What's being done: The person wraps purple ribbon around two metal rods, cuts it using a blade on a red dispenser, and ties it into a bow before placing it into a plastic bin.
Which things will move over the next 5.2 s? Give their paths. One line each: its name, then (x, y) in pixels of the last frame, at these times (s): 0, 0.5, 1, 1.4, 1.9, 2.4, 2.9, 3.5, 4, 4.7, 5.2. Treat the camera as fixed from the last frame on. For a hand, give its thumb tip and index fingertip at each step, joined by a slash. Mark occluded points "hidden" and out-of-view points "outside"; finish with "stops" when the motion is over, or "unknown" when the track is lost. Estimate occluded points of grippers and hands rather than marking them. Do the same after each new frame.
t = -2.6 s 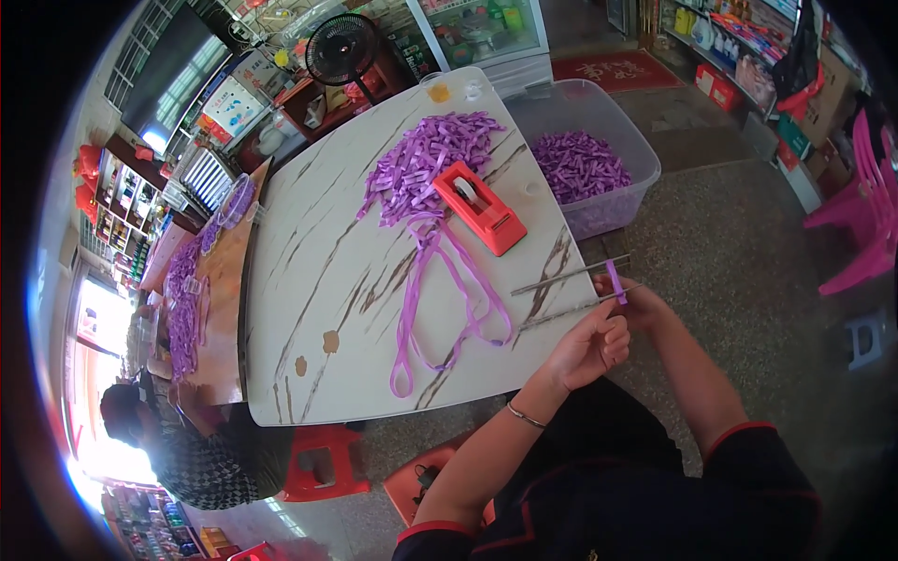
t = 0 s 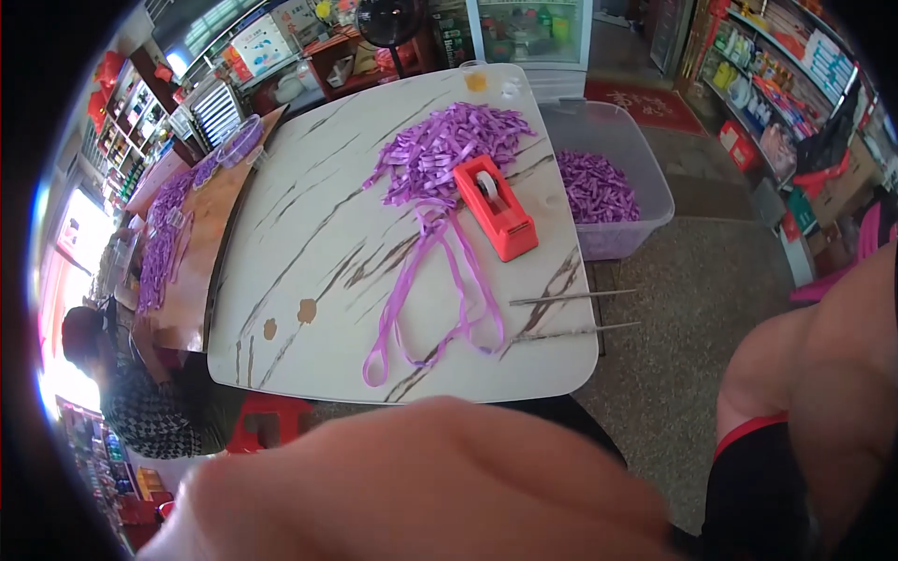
purple ribbon loop: (477, 280) (477, 280) (477, 280) (475, 283) (571, 235) (662, 349) (607, 366) (602, 362) (617, 360) (626, 355) (630, 325)

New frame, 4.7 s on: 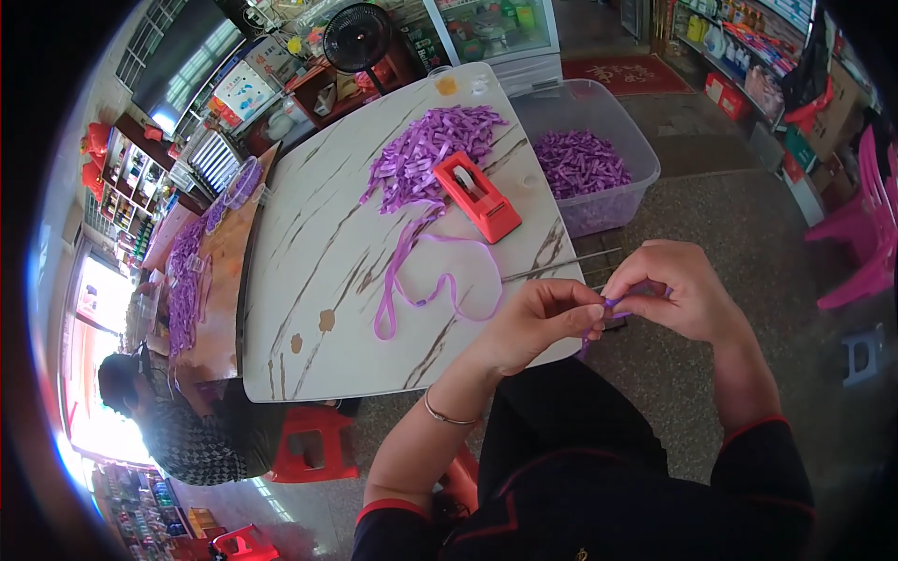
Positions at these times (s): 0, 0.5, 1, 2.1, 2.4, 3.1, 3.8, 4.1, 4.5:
purple ribbon loop: (609, 309) (611, 280) (606, 324) (619, 305) (630, 370) (573, 360) (576, 371) (578, 391) (592, 336)
left hand: (596, 307)/(606, 313) (604, 293)/(613, 294) (604, 259)/(614, 277) (524, 339)/(531, 351) (552, 341)/(560, 340) (542, 333)/(554, 330) (529, 355)/(535, 345) (538, 345)/(546, 341) (574, 327)/(576, 336)
right hand: (621, 310)/(620, 293) (645, 298)/(647, 285) (596, 400)/(591, 398) (691, 278)/(712, 224) (613, 364)/(674, 224) (608, 459)/(592, 440) (572, 308)/(560, 360) (576, 329)/(589, 366) (605, 311)/(599, 346)

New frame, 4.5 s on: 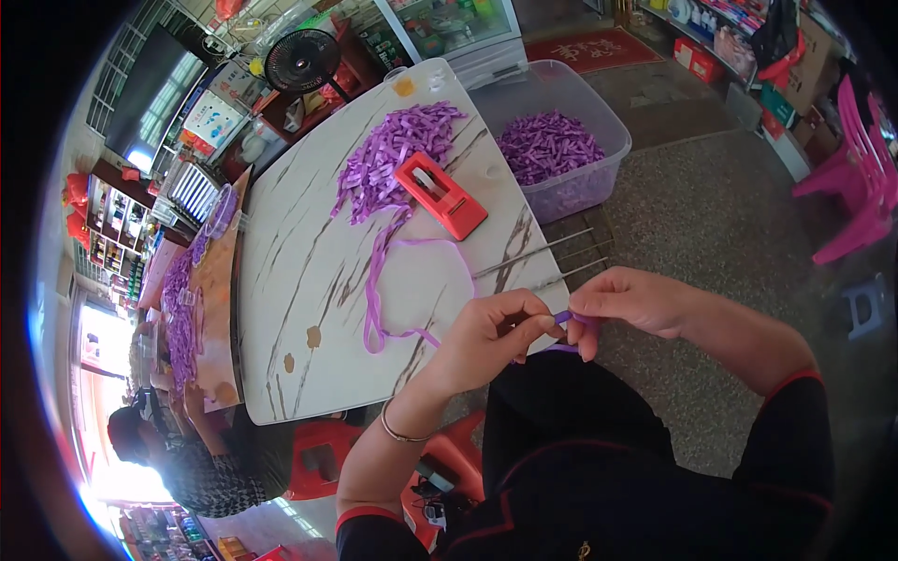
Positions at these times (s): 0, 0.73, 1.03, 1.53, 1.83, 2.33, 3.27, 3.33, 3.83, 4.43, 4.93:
purple ribbon loop: (564, 327) (605, 296) (635, 280) (586, 239) (574, 248) (577, 261) (609, 337) stops
left hand: (544, 319)/(549, 328) (615, 265)/(621, 279) (568, 232)/(571, 232) (550, 229)/(551, 227) (562, 229)/(561, 226) (574, 241)/(566, 239) (568, 230)/(560, 234) stops
right hand: (574, 300)/(573, 337) (638, 272)/(639, 287) (658, 246)/(658, 264) (592, 250)/(584, 256) (583, 261)/(575, 267) (587, 280)/(580, 282) (637, 444)/(636, 438) (637, 443)/(635, 439) (633, 437)/(626, 436) (637, 448)/(640, 443) (637, 448)/(633, 445)

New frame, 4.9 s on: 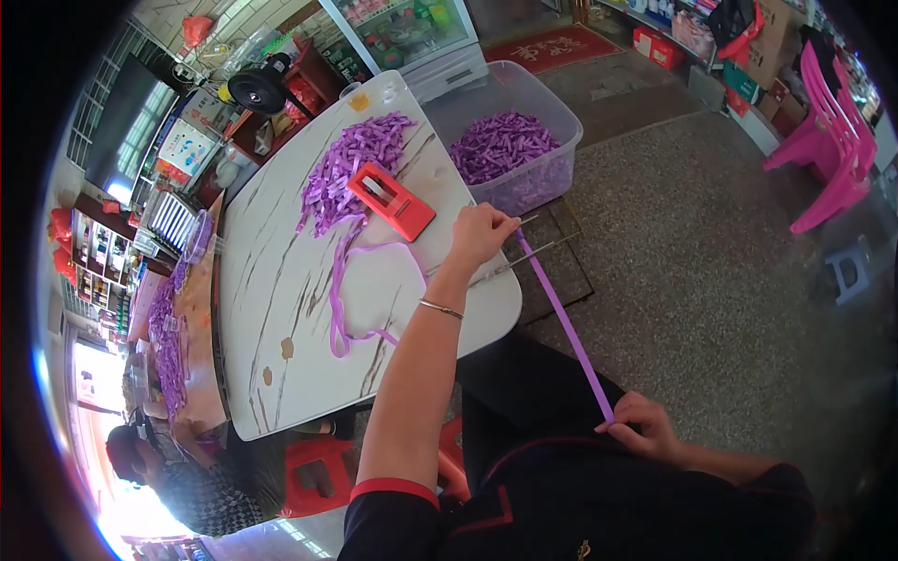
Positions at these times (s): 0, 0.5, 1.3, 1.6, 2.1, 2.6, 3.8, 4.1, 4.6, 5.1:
purple ribbon loop: (565, 323) (533, 230) (535, 258) (541, 276) (526, 238) (528, 251) stops
left hand: (518, 222)/(508, 226) (521, 228)/(513, 232) (514, 225)/(510, 229) (517, 232)/(513, 233) (514, 228)/(510, 233) (512, 226)/(507, 227) (525, 284)/(539, 278) (527, 275)/(537, 265) (527, 287)/(530, 270) (531, 284)/(540, 258)
right hand: (608, 433)/(603, 429) (555, 204)/(541, 203) (518, 219)/(517, 232) (572, 323)/(565, 332) (532, 207)/(516, 224) (524, 222)/(521, 238) (541, 266)/(541, 276) (542, 266)/(543, 278) (422, 186)/(423, 182) (387, 191)/(398, 197)

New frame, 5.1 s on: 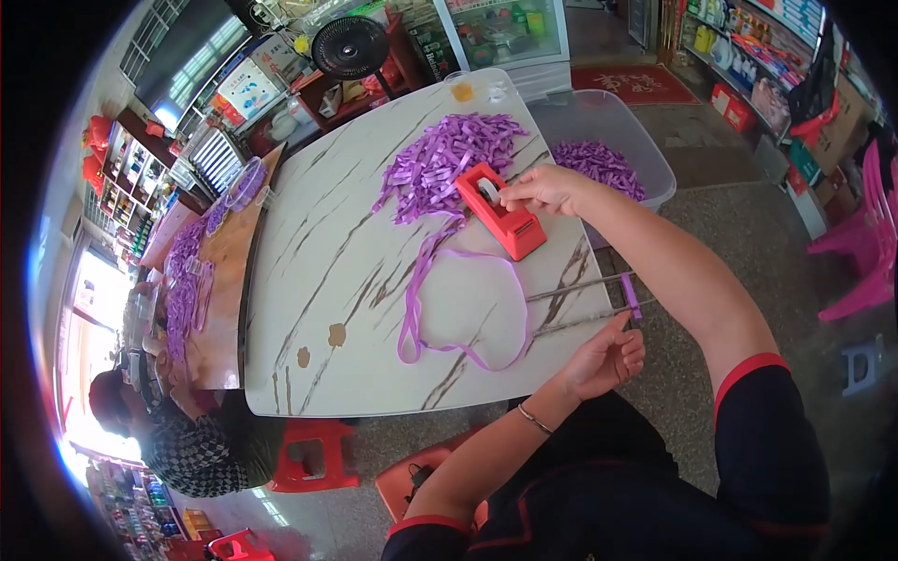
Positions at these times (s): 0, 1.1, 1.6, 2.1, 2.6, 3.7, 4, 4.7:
right hand: (497, 200)/(505, 209) (540, 232)/(554, 233) (539, 237)/(550, 241) (620, 275)/(628, 278) (624, 292)/(636, 282) (618, 290)/(597, 285) (615, 292)/(606, 297) (634, 276)/(624, 290)

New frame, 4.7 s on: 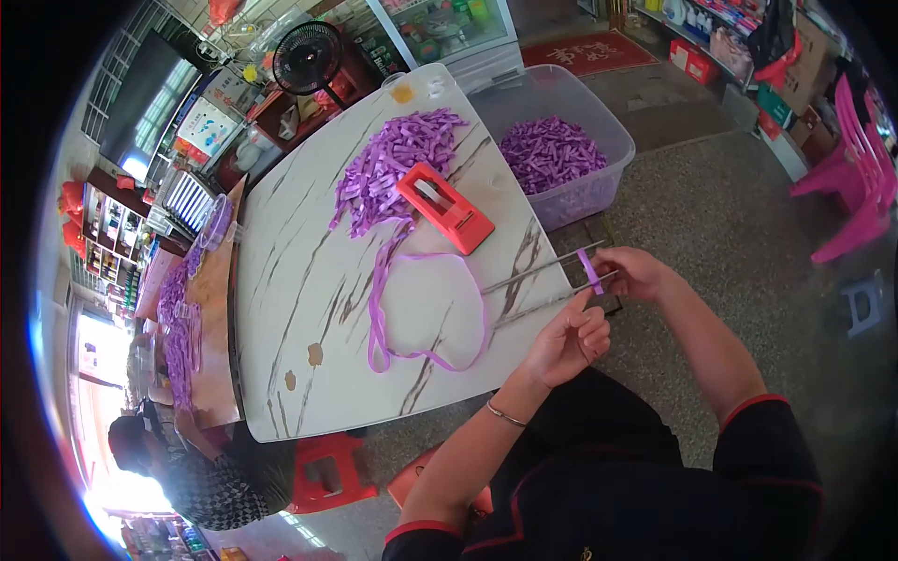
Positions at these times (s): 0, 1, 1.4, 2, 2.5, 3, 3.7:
purple ribbon loop: (591, 272) (589, 273) (588, 270) (591, 271) (592, 270) (599, 272) (575, 319)
left hand: (588, 316)/(599, 284) (589, 313)/(601, 290) (589, 313)/(598, 291) (590, 313)/(600, 289) (592, 310)/(602, 286) (608, 330)/(624, 313) (557, 325)/(561, 296)
right hand: (597, 248)/(589, 265) (584, 264)/(572, 273) (591, 255)/(584, 270) (591, 263)/(604, 268) (572, 276)/(561, 282) (588, 245)/(583, 259) (558, 301)/(531, 296)

